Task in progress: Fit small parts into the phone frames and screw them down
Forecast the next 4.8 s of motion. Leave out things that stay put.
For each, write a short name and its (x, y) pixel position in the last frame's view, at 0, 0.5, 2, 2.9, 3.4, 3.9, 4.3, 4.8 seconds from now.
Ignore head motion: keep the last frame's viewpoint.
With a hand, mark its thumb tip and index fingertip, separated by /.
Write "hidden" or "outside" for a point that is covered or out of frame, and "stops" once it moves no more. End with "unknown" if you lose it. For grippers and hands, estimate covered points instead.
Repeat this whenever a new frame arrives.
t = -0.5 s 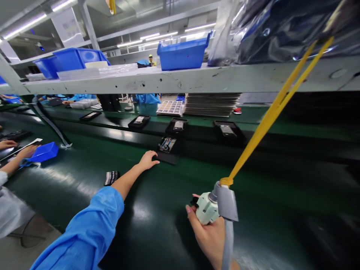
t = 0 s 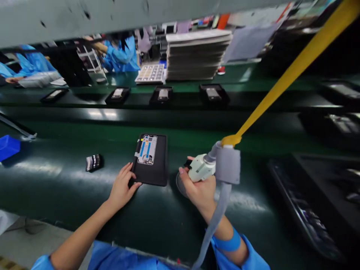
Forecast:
pale green electric screwdriver: (201, 168) (192, 167) stops
black tray with phone frame: (151, 159) (144, 179) (150, 175) stops
left hand: (139, 182)/(134, 180) (150, 208)/(149, 198) (161, 211)/(157, 193) (145, 205)/(145, 192) (94, 170)/(92, 165) (93, 171)/(93, 166) (95, 171)/(93, 169) (117, 178)/(118, 177)
right hand: (182, 170)/(186, 164) (183, 182)/(194, 170) (156, 181)/(163, 175) (154, 168)/(165, 155) (158, 170)/(161, 161) (160, 171)/(161, 161) (157, 168)/(161, 156) (149, 180)/(149, 175)

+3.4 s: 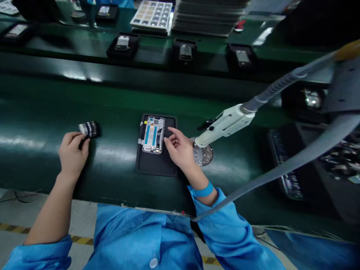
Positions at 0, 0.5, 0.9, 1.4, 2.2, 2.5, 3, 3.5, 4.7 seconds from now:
pale green electric screwdriver: (225, 124) (225, 124) (225, 124) (225, 124) (225, 124) (225, 124) (225, 124) (225, 124) (243, 136)
small black strip part: hidden hidden hidden (124, 146) (154, 149) stops
left hand: (88, 140)/(85, 135) (87, 142)/(87, 136) (90, 142)/(87, 140) (120, 147)/(121, 145) (150, 148)/(149, 146) (150, 149)/(149, 147) (152, 148)/(151, 147) (162, 171)/(160, 155) (168, 176)/(163, 160)
right hand: (165, 138)/(167, 128) (167, 138)/(167, 129) (163, 136)/(166, 124) (158, 147)/(157, 142) (159, 149)/(159, 147) (160, 149)/(165, 149) (169, 161)/(165, 163) (167, 166)/(163, 163) (211, 138)/(216, 130)

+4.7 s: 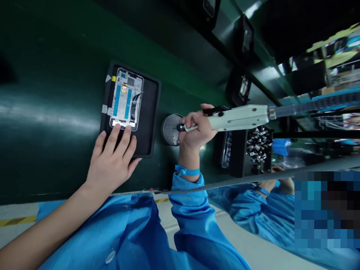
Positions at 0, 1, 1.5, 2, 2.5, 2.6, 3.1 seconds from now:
right hand: (194, 116)/(201, 107) (139, 89)/(145, 84) (125, 101)/(128, 93) (122, 105)/(127, 96) (124, 104)/(129, 96) (124, 104)/(130, 96) (123, 104)/(125, 97)

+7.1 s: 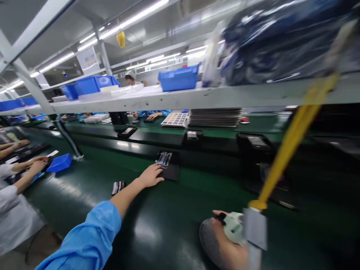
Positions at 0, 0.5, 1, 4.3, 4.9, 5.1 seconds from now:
pale green electric screwdriver: (235, 227) hidden hidden (208, 198) stops
black tray with phone frame: (166, 164) (156, 156) stops
small black strip part: hidden hidden hidden (136, 208) (165, 235) (168, 230)
left hand: (167, 180)/(165, 170) (203, 180)/(205, 167) (259, 195)/(248, 184) (132, 208)/(134, 208) (155, 232)/(157, 231) (160, 228)/(162, 229)

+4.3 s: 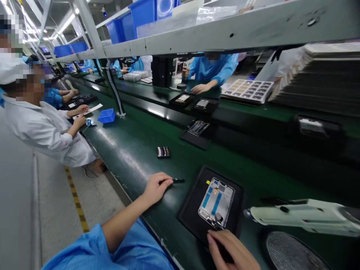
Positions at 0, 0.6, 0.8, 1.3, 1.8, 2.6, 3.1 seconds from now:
small black strip part: (175, 181) (210, 219) (213, 215) (216, 216) (216, 216) (214, 215) (211, 215)
left hand: (172, 180)/(173, 181) (198, 211)/(202, 212) (204, 211)/(206, 211) (210, 208)/(209, 209) (210, 209)/(208, 206) (207, 209)/(206, 205) (206, 207)/(206, 204)

